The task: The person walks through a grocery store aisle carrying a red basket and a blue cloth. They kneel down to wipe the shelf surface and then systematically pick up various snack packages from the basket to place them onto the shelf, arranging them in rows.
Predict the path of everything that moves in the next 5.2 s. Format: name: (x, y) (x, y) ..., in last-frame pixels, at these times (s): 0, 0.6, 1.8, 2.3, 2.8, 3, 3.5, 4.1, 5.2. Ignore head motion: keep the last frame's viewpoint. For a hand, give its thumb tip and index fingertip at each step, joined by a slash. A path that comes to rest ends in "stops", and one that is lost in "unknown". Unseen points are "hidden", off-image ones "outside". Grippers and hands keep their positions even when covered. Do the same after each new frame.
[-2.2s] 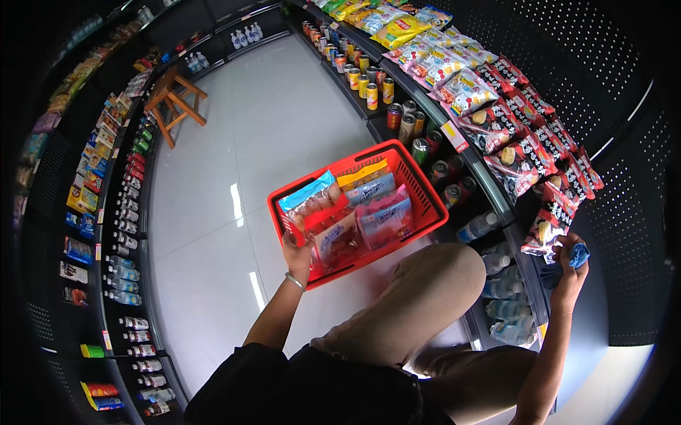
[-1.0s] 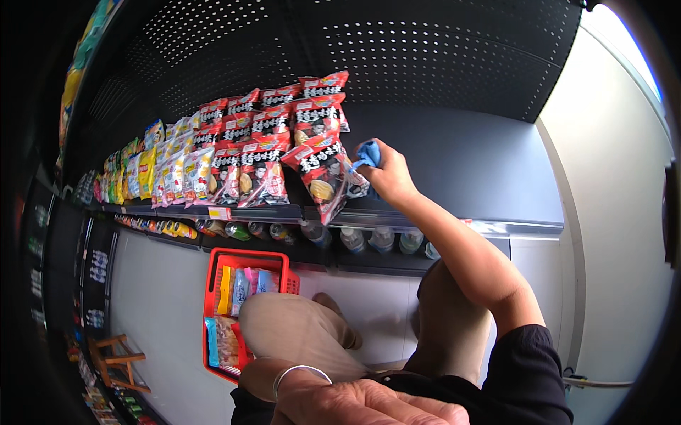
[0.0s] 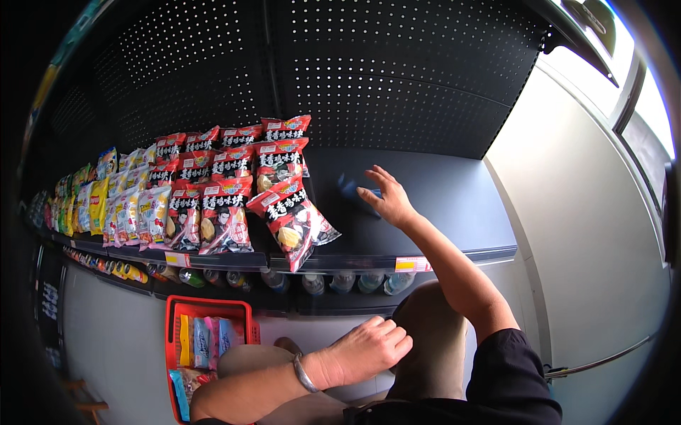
blue cloth: (356, 192) (358, 166) (353, 201) (315, 154) (408, 155) (475, 180) (385, 233) (482, 212) (367, 211)
left hand: (391, 352)/(401, 343) (386, 342)/(397, 333) (373, 347)/(376, 343) (380, 349)/(382, 342) (374, 346)/(380, 334) (370, 346)/(374, 332) (364, 336)/(366, 321) (292, 279)/(274, 293) (305, 212)/(280, 203)
right hand: (363, 191)/(371, 172) (357, 186)/(363, 164) (360, 230)/(358, 200) (315, 173)/(313, 155) (400, 172)/(407, 156) (463, 193)/(474, 179) (389, 267)/(386, 236) (478, 227)/(484, 209) (383, 206)/(374, 201)

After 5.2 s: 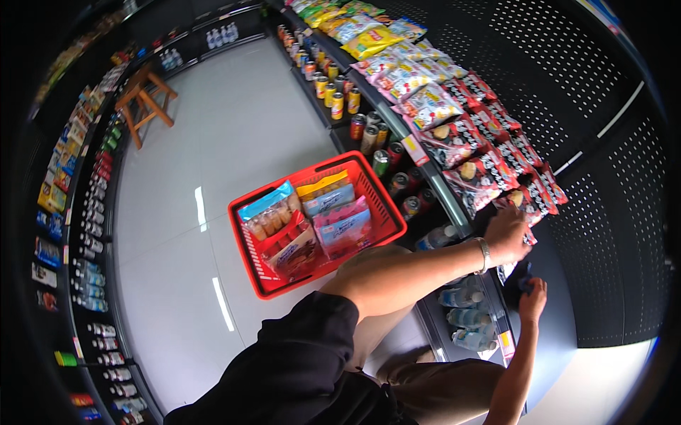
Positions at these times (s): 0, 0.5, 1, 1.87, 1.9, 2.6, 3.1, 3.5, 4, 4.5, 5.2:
blue cloth: (521, 283) (542, 288) (529, 296) (476, 288) (477, 291) (554, 310) (563, 330) (559, 325) (558, 340) (555, 336) (554, 333)
red Ameria snack pack: (295, 253) (296, 250) (295, 248) (505, 258) (515, 264) (597, 274) (594, 276) (584, 276) (581, 302) stops
left hand: (524, 244)/(521, 220) (279, 240)/(272, 225) (271, 245)/(269, 246) (475, 194)/(477, 193) (492, 199)/(495, 198) (570, 260)/(577, 224) (565, 272)/(567, 256) (552, 275)/(560, 254) (555, 300)/(562, 282) (552, 299)/(560, 279) (545, 308)/(556, 279)
right hand: (530, 293)/(531, 283) (560, 283)/(549, 276) (546, 274)/(536, 275) (463, 292)/(498, 244) (462, 291)/(496, 243) (563, 300)/(575, 289) (565, 316)/(582, 314) (562, 314)/(577, 317) (560, 330)/(573, 336) (558, 325)/(569, 334) (556, 324)/(569, 331)

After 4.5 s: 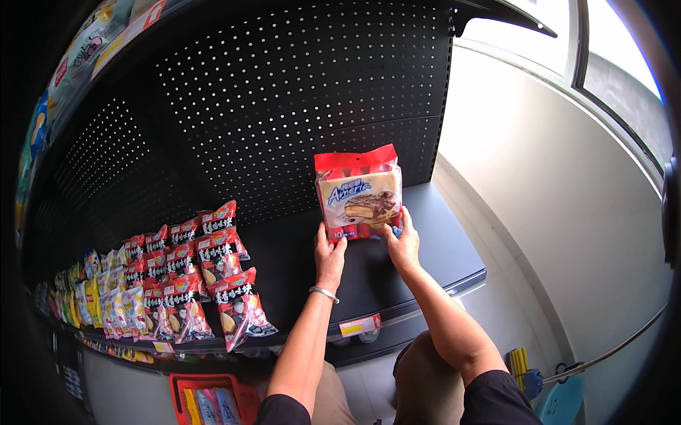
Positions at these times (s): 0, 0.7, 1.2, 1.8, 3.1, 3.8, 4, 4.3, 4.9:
blue cloth: (397, 231) (392, 233) (362, 243) (306, 299) (277, 307) (302, 311) (307, 311) (296, 328) (317, 319)
clear and turquoise bread pack: outside outside outside outside outside outside outside outside (237, 306)
left hand: (345, 237)/(328, 219) (353, 247)/(325, 225) (340, 263)/(328, 235) outside outside outside outside unknown
right hand: (383, 227)/(403, 208) (381, 230)/(398, 208) (351, 237)/(353, 217) (289, 293)/(289, 270) (267, 308)/(254, 277) (290, 308)/(277, 281) (295, 312)/(283, 283) (286, 336)/(274, 304) (296, 327)/(296, 286)

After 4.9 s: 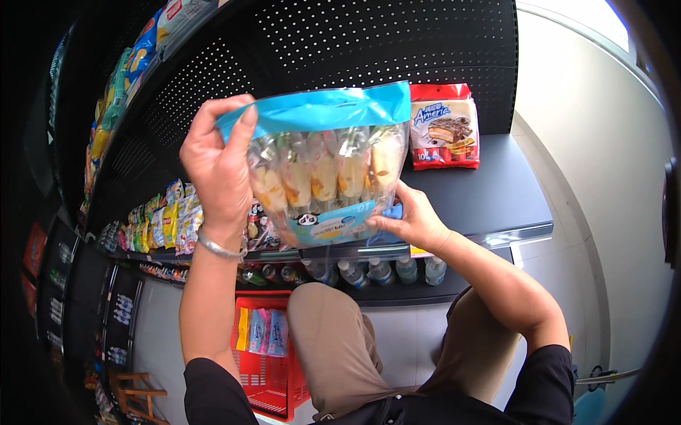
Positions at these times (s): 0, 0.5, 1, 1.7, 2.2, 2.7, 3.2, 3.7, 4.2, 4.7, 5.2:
blue cloth: (390, 218) (416, 178) (400, 178) (394, 183) (405, 178) (401, 178) (421, 169) (420, 173) (424, 171) (428, 169) (440, 179)
clear and turquoise bread pack: (325, 168) (366, 135) (362, 134) (365, 129) (374, 121) (372, 120) (375, 125) (374, 126) (366, 124) stops
left hand: (251, 110)/(245, 105) (333, 162)/(337, 157) (349, 165)/(346, 163) (361, 174)/(347, 166) (372, 167)/(352, 161) (365, 167)/(347, 162) (369, 169)/(350, 162) (369, 170)/(350, 162) (388, 168)/(373, 149) (272, 340)/(260, 335) (286, 342)/(275, 342)
right hand: (370, 221)/(377, 185) (401, 168)/(414, 151) (393, 171)/(410, 150) (392, 176)/(405, 150) (402, 168)/(411, 144) (398, 168)/(407, 143) (418, 165)/(428, 140) (417, 168)/(426, 143) (415, 169)/(418, 146) (415, 159)/(415, 140) (429, 161)/(429, 148)

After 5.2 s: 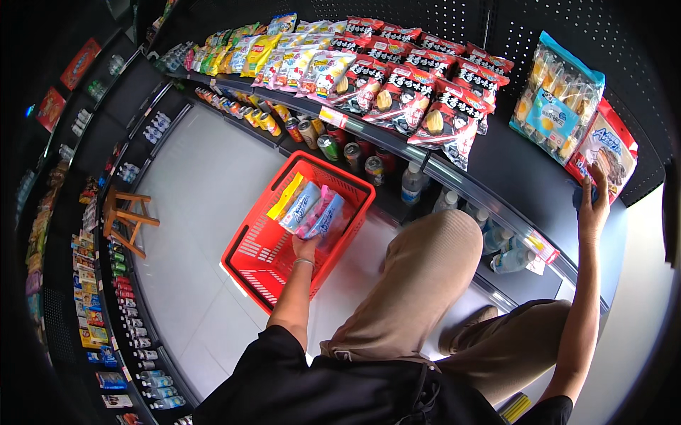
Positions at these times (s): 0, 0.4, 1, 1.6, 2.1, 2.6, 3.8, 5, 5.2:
blue cloth: (583, 198) (581, 194) (550, 206) (590, 232) (588, 247) (588, 244) (567, 184) (569, 192) (576, 200)
pink Ameria snack pack: (323, 216) (314, 225) (413, 99) (592, 166) (595, 182) (595, 182) (606, 186) stops
yellow Ameria snack pack: (295, 202) (295, 202) (295, 202) (295, 202) (295, 202) (295, 202) (292, 214) (290, 214) (267, 181)
left hand: (319, 232)/(307, 225) (304, 224)/(293, 216) (328, 102)/(317, 75) (578, 163)/(572, 145) (573, 184)/(567, 164) (569, 187)/(566, 161) (289, 233)/(274, 224) (273, 215)/(263, 216) (243, 184)/(233, 182)
right hand: (588, 176)/(592, 165) (584, 175)/(587, 166) (540, 198)/(558, 157) (597, 209)/(607, 202) (595, 223)/(604, 224) (596, 223)/(606, 224) (575, 165)/(586, 145) (571, 174)/(579, 160) (578, 181)/(588, 169)

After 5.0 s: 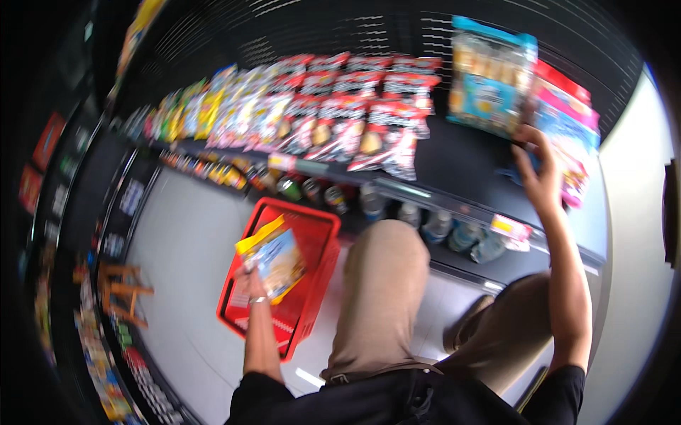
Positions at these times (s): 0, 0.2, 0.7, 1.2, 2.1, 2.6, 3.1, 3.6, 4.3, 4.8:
blue cloth: (521, 168) (529, 173) (500, 189) (511, 178) (578, 205) (576, 210) (576, 208) (582, 208) (586, 201) (575, 209)
pink Ameria snack pack: (566, 138) (566, 138) (566, 138) (566, 138) (556, 152) (558, 154) (558, 154) (560, 153) stops
yellow Ameria snack pack: (272, 258) (243, 233) (454, 115) (495, 114) (490, 120) (497, 123) stops
left hand: (256, 262)/(247, 265) (219, 241)/(210, 241) (375, 97)/(371, 81) (461, 113)/(451, 97) (465, 126)/(454, 123) (474, 130)/(459, 128) (475, 129)/(460, 128) (464, 122)/(456, 123) (462, 123)/(451, 124) (473, 139)/(460, 136)
right hand: (519, 149)/(523, 133) (526, 154)/(533, 138) (479, 189)/(499, 140) (507, 158)/(529, 139) (578, 173)/(603, 176) (581, 177)/(586, 183) (583, 178)/(591, 183) (591, 177)/(600, 181) (596, 172)/(604, 172) (579, 178)/(596, 180)

